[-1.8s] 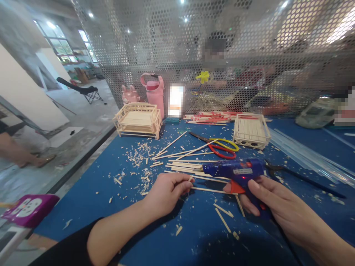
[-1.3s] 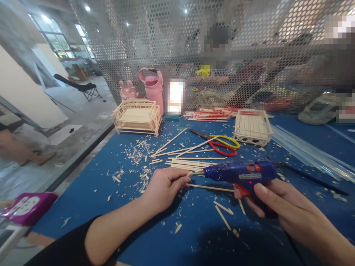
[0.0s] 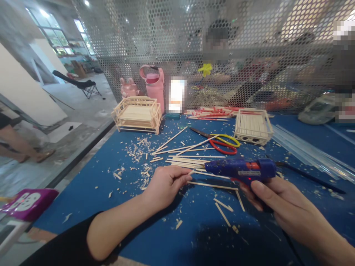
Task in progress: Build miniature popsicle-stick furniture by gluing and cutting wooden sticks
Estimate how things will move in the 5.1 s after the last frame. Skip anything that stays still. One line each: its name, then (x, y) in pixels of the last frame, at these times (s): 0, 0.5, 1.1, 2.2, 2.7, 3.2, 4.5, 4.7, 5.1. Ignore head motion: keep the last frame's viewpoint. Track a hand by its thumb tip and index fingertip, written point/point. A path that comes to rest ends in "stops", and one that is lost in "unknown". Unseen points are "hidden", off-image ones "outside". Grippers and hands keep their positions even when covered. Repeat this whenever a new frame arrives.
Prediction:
blue hot glue gun: (246, 171) (263, 127) (267, 134) stops
short wooden stick: (191, 172) (190, 173) (186, 172) (196, 185) (201, 188) stops
long wooden stick: (214, 185) (214, 185) (214, 185) (211, 179) (221, 187) (221, 190) stops
left hand: (190, 177)/(195, 176) (190, 178)/(192, 181) (188, 177)/(186, 178) (199, 190)/(194, 193) (201, 194)/(202, 195) (203, 194)/(203, 194) (203, 194)/(201, 197) (204, 194)/(201, 197) (205, 199)/(200, 202)
right hand: (250, 179)/(250, 199) (261, 133)/(266, 126) (230, 154)/(228, 153) (233, 184)/(222, 182) (228, 187)/(216, 185) (227, 190)/(216, 188) (227, 189)/(215, 188) (226, 190)/(215, 188) (223, 190)/(213, 191)

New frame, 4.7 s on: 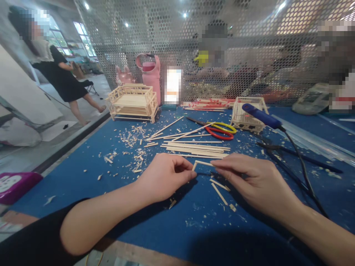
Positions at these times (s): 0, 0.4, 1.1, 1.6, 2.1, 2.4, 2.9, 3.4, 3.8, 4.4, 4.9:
short wooden stick: (194, 167) (194, 170) (193, 171) (192, 178) (192, 178) (192, 177) (192, 177) (191, 176) (188, 175) (188, 177) (176, 170)
long wooden stick: (214, 166) (212, 168) (210, 168) (207, 168) (207, 169) (207, 169) (208, 170) (213, 169) (211, 169) (209, 168) (200, 164)
left hand: (197, 173)/(194, 179) (198, 178)/(194, 184) (197, 177)/(192, 183) (189, 168)/(183, 167) (197, 192)/(192, 168) (197, 188)/(192, 171) (198, 188)/(193, 170) (196, 188)/(191, 170) (193, 186)/(188, 170) (190, 172)/(186, 151) (175, 147)/(176, 147)
right hand: (220, 168)/(209, 168) (217, 169)/(207, 171) (215, 169)/(205, 170) (209, 168)/(203, 170) (208, 168)/(203, 172) (208, 168)/(203, 172) (213, 166)/(206, 170) (226, 167)/(223, 173) (221, 166)/(219, 174) (221, 166)/(219, 174) (208, 164)/(206, 169)

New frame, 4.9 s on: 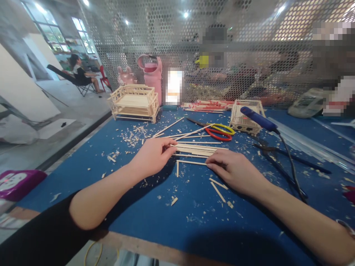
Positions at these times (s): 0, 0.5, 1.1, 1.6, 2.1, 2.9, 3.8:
left hand: (176, 147)/(177, 147) (177, 150)/(179, 150) (173, 146)/(173, 145) (178, 158)/(176, 155) (169, 152)/(176, 152) (170, 156)/(175, 154) (184, 183)/(182, 153)
right hand: (208, 163)/(205, 168) (237, 177)/(244, 183) (245, 137)/(244, 142) (239, 153)/(235, 159) unknown

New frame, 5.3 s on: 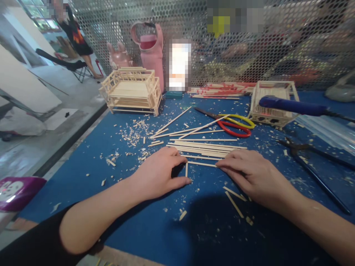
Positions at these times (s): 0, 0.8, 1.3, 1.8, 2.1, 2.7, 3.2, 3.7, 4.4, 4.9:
left hand: (192, 181)/(188, 164) (192, 180)/(186, 163) (191, 185)/(185, 168) (193, 184)/(185, 168) (193, 184)/(185, 168) (192, 190)/(187, 155) (182, 151)/(184, 148) (193, 194)/(185, 163) (192, 184)/(188, 165) (192, 184)/(188, 166)
right hand: (223, 166)/(215, 168) (249, 154)/(237, 161) (246, 158)/(231, 158) (224, 164)/(219, 168) (225, 165)/(218, 169) (224, 167)/(210, 167) (226, 166)/(217, 163) (226, 167)/(218, 166) (225, 167)/(217, 170) (226, 167)/(216, 169)

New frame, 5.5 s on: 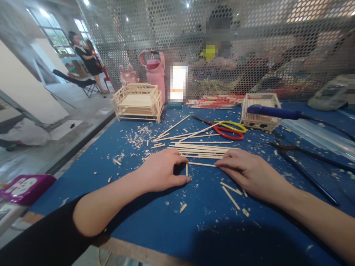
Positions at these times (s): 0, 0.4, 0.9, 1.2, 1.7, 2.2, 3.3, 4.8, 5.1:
short wooden stick: (245, 192) (245, 192) (245, 192) (245, 192) (245, 192) (245, 192) (248, 177) (247, 173) (247, 173)
left hand: (192, 179)/(188, 165) (192, 180)/(188, 165) (192, 185)/(185, 164) (190, 181)/(185, 167) (190, 180)/(184, 168) (186, 180)/(181, 167) stops
right hand: (222, 165)/(214, 168) (222, 164)/(214, 168) (220, 164)/(214, 169) (220, 164)/(214, 169) (241, 151)/(237, 154) (239, 165)/(235, 168) (247, 188)/(245, 177) (243, 182)/(250, 179) (244, 183)/(246, 172)

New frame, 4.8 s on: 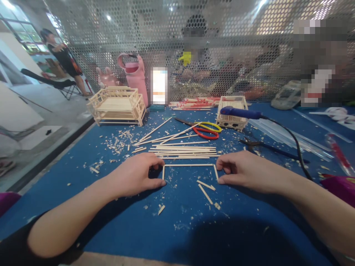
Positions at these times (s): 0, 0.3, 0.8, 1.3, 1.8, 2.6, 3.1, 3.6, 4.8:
short wooden stick: (216, 173) (216, 173) (211, 174) (218, 177) (218, 175) (217, 174) (216, 174) (215, 173) (209, 175)
left hand: (165, 182)/(162, 171) (165, 182)/(162, 171) (166, 182)/(163, 170) (166, 187)/(164, 167) (165, 188)/(164, 168) (165, 188)/(165, 166) (164, 189)/(165, 165) (160, 171)/(164, 163) (156, 152)/(159, 146)
right hand: (218, 180)/(224, 176) (218, 181)/(220, 170) (215, 174)/(209, 175) (224, 183)/(229, 180) (219, 184)/(233, 180) (220, 183)/(228, 179) (222, 183)/(225, 179) (223, 171)/(220, 177) (214, 173)/(211, 176)

